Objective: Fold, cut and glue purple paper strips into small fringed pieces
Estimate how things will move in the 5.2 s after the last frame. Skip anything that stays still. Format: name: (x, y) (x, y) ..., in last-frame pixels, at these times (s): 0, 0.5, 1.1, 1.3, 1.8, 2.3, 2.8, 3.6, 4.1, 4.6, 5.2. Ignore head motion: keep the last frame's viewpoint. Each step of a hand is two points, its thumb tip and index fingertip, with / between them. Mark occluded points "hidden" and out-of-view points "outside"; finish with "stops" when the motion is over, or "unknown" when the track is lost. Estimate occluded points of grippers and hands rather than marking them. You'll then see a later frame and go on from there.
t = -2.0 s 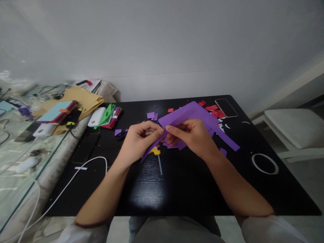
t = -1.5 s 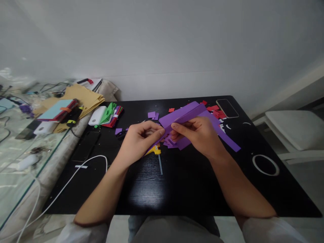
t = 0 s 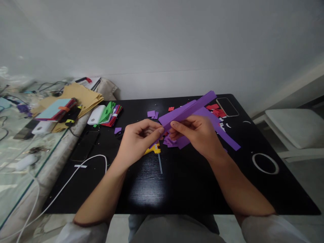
purple paper strips: (183, 115) (197, 112) (171, 147) (174, 149) (168, 153) (166, 154) (166, 152) (167, 155) (166, 156) (168, 156) (169, 149)
left hand: (165, 129)/(164, 131) (156, 123)/(153, 121) (161, 133)/(153, 116) (158, 124)/(152, 118) (165, 127)/(161, 124) (165, 128)/(164, 121) (167, 129)/(162, 124) (167, 129)/(164, 129) (166, 129)/(164, 131) (164, 127)/(163, 130) (165, 126)/(162, 129)
right hand: (168, 125)/(170, 126) (176, 118)/(176, 119) (161, 136)/(162, 135) (161, 135)/(164, 135) (162, 131)/(163, 130) (164, 130)/(166, 127) (163, 129)/(166, 128) (165, 125)/(167, 129) (164, 127)/(167, 129) (163, 128)/(167, 129) (162, 129)/(167, 130)

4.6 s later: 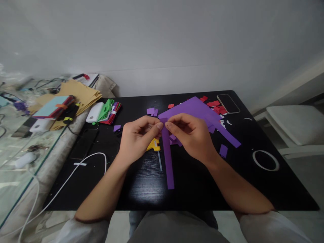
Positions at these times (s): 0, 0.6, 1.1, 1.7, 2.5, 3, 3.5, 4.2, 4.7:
purple paper strips: (168, 154) (168, 146) (169, 145) (171, 146) (162, 126) stops
left hand: (163, 125)/(162, 127) (164, 123)/(161, 127) (162, 122)/(159, 127) (159, 120)/(158, 122) (159, 119)/(159, 119) (161, 123)/(160, 124) (158, 120)/(162, 123) (160, 122)/(157, 124) (160, 123)/(156, 123)
right hand: (163, 125)/(166, 127) (161, 126)/(166, 127) (160, 128)/(163, 127) (160, 131)/(161, 130) (160, 128)/(161, 133) (159, 128)/(160, 133) (160, 128)/(160, 133) (161, 131)/(159, 139) (161, 132)/(161, 140)

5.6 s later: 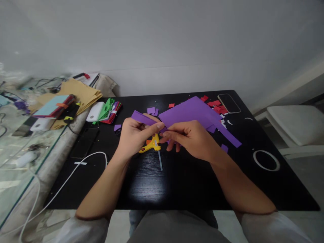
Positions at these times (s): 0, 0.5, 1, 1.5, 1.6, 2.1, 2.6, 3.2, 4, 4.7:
purple paper strips: (154, 124) (152, 122) (153, 122) (156, 125) (156, 125) (157, 127) (174, 148) (173, 146) (166, 149) (169, 149)
left hand: (165, 124)/(162, 126) (166, 126)/(164, 128) (167, 126)/(164, 127) (144, 112)/(143, 114) (139, 108)/(137, 112) (135, 104)/(135, 109) (147, 110)/(146, 116) (157, 117)/(152, 123) (166, 146)/(167, 143) (175, 152)/(169, 155)
right hand: (161, 133)/(159, 139) (161, 132)/(159, 138) (161, 131)/(160, 138) (161, 132)/(160, 139) (161, 133)/(159, 139) (161, 130)/(160, 138) (157, 136)/(157, 144) (157, 134)/(157, 140) (170, 156)/(167, 162) (171, 160)/(170, 156)

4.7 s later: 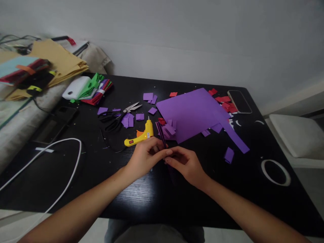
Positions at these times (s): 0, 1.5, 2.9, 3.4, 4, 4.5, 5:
purple paper strips: (165, 144) (174, 155) (171, 155) (168, 155) (170, 153) (167, 148) (172, 150)
left hand: (172, 150)/(163, 152) (174, 155)/(165, 155) (171, 158)/(166, 153) (168, 152)/(166, 142) (171, 161)/(174, 144) (165, 149)/(165, 145) (167, 151)/(164, 145)
right hand: (165, 159)/(165, 154) (168, 167)/(170, 155) (169, 157)/(171, 154) (171, 152)/(179, 146) (173, 160)/(178, 150) (173, 161)/(177, 141) (177, 152)/(179, 148)

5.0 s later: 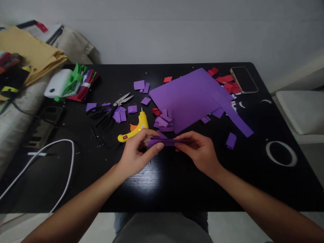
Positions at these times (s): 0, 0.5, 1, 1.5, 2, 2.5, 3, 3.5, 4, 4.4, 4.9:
left hand: (162, 145)/(159, 138) (161, 140)/(160, 140) (162, 143)/(160, 136) (163, 147)/(158, 140) (157, 141)/(156, 144) (159, 144)/(151, 149) (155, 140)/(156, 138) (155, 141)/(155, 140) (156, 142)/(151, 139) (157, 144)/(151, 142) (156, 142)/(151, 137)
right hand: (173, 144)/(175, 140) (176, 141)/(176, 138) (176, 141)/(179, 140) (176, 144)/(182, 143) (176, 143)/(182, 143) (171, 149)/(178, 146) (176, 144)/(181, 142) stops

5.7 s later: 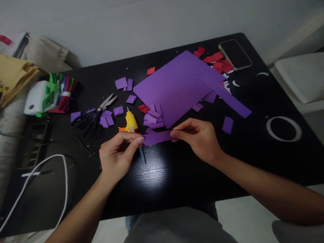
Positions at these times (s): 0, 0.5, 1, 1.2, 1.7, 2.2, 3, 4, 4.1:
purple paper strips: (156, 138) (156, 136) (155, 139) (154, 149) (161, 150) (165, 156) (164, 159) (166, 146) (168, 142)
left hand: (142, 138)/(141, 138) (143, 138)/(142, 139) (139, 137)/(140, 141) (140, 139)/(140, 145) (154, 150)/(150, 154) (154, 149)/(154, 151) (152, 148)/(153, 148) (155, 149)/(155, 149) (160, 154)/(157, 153)
right hand: (168, 135)/(174, 132) (170, 132)/(175, 130) (166, 138)/(173, 136) (161, 153)/(166, 146) (158, 157)/(162, 152) (159, 162)/(160, 158) (158, 167)/(165, 162) (161, 148)/(161, 147) (163, 143)/(162, 143)

